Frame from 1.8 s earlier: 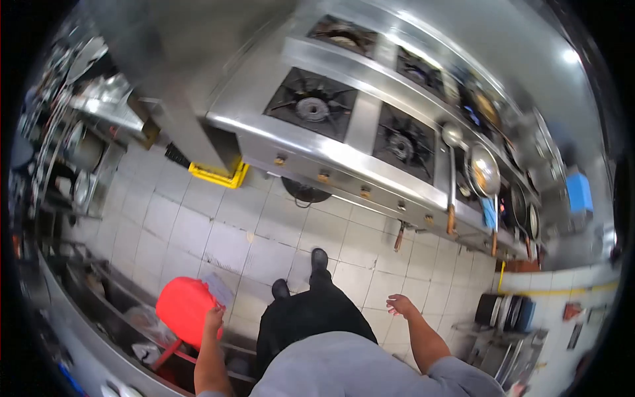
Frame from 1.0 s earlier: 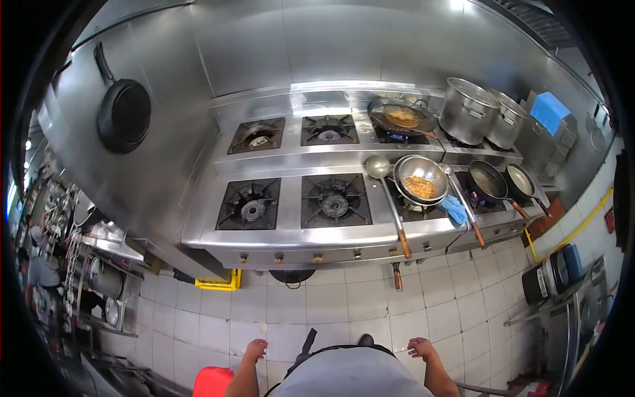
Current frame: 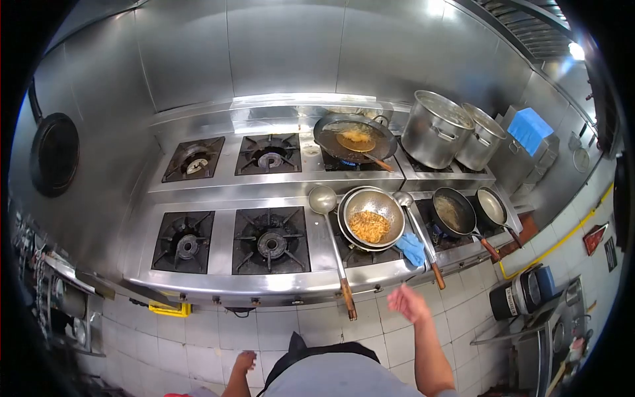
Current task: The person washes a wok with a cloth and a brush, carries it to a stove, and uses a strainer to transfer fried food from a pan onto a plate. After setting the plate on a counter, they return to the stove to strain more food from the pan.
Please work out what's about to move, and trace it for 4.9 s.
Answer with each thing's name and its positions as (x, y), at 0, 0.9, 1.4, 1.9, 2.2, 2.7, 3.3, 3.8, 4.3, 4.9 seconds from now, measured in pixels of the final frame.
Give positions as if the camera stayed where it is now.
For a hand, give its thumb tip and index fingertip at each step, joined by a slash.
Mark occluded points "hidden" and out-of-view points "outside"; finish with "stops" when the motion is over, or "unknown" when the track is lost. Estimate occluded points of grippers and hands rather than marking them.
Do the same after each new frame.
mesh strainer with wooden handle: (358, 144) (359, 145) (360, 146) (362, 148) (364, 149) (384, 182) (374, 228) stops
batch of golden fried balls: (355, 136) (359, 135) (361, 135) (363, 137) (364, 138) (382, 167) (376, 213) (370, 214) stops

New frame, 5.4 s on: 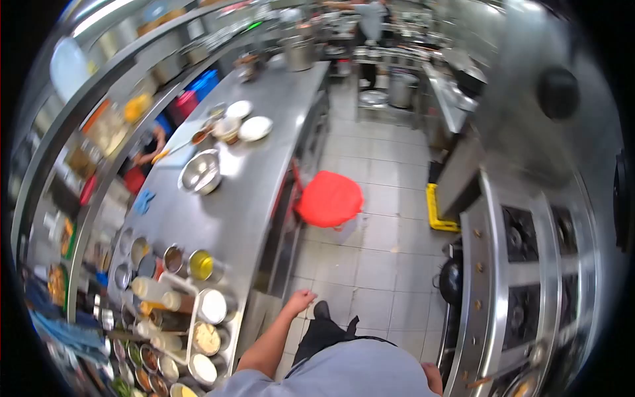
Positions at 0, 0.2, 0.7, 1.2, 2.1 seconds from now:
left hand: (314, 293)/(312, 297) (286, 254)/(289, 255) (274, 229)/(276, 227) (287, 196)/(286, 193) (227, 18)/(224, 15)
right hand: (423, 361)/(422, 363) (409, 319)/(409, 318) (399, 282)/(400, 282) (397, 256)/(397, 259) (401, 222)/(402, 226)

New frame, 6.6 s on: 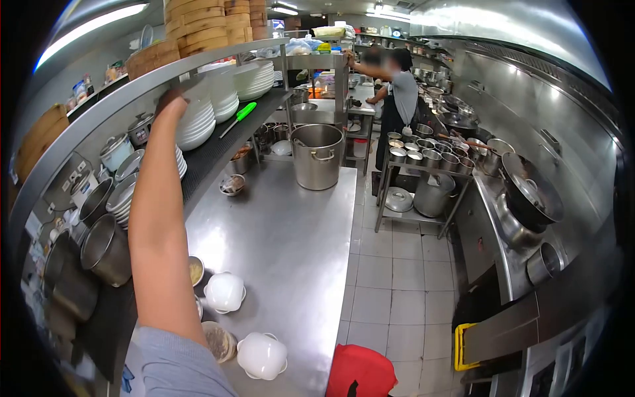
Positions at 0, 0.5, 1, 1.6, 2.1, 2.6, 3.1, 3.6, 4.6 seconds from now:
white square plate: hidden hidden (237, 88) (451, 388) outside hidden hidden hidden hidden

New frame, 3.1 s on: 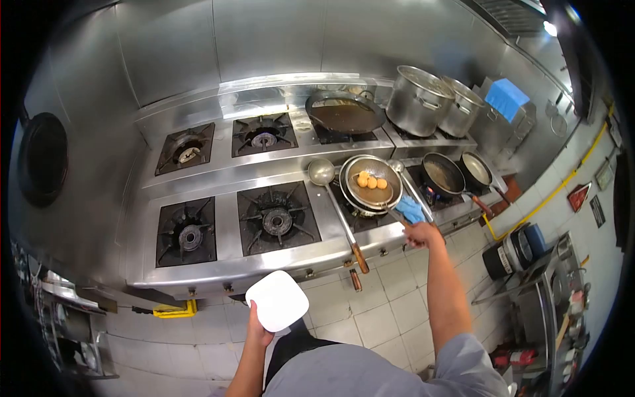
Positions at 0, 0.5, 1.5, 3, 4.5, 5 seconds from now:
mesh strainer with wooden handle: (375, 192) (384, 179) (404, 132) hidden hidden hidden
batch of golden fried balls: (371, 181) (380, 166) (359, 179) outside (563, 306) (579, 336)
white square plate: (277, 301) (309, 198) (374, 158) outside (572, 302) (581, 335)
left hand: (252, 298)/(270, 289) (285, 208)/(296, 209) (342, 168)/(348, 168) outside (546, 304)/(539, 314) (519, 304)/(515, 302)
right hand: (404, 228)/(407, 233) (435, 218)/(434, 213) (468, 163)/(465, 153) outside (538, 329)/(536, 330) (557, 356)/(556, 355)

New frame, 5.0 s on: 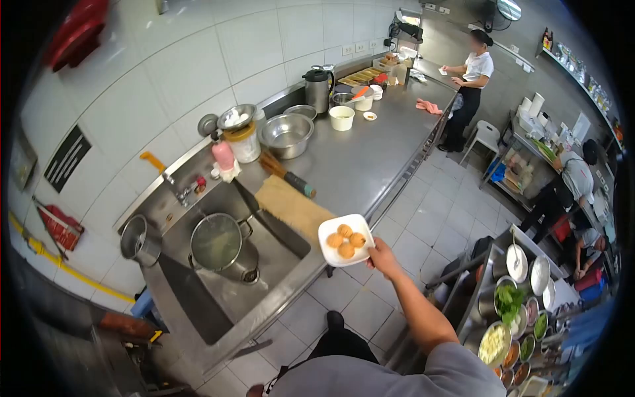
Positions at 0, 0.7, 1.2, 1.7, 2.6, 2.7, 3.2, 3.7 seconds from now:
batch of golden fried balls: (345, 240) (397, 86) (397, 86) hidden hidden hidden hidden hidden
white square plate: (346, 240) (397, 86) (397, 86) hidden hidden hidden hidden hidden
left hand: (267, 382)/(265, 381) (277, 358)/(279, 362) (293, 373)/(295, 374) outside outside outside outside outside
right hand: (370, 247)/(365, 242) (384, 135)/(383, 134) (393, 314)/(396, 316) (327, 328)/(325, 326) outside outside outside outside

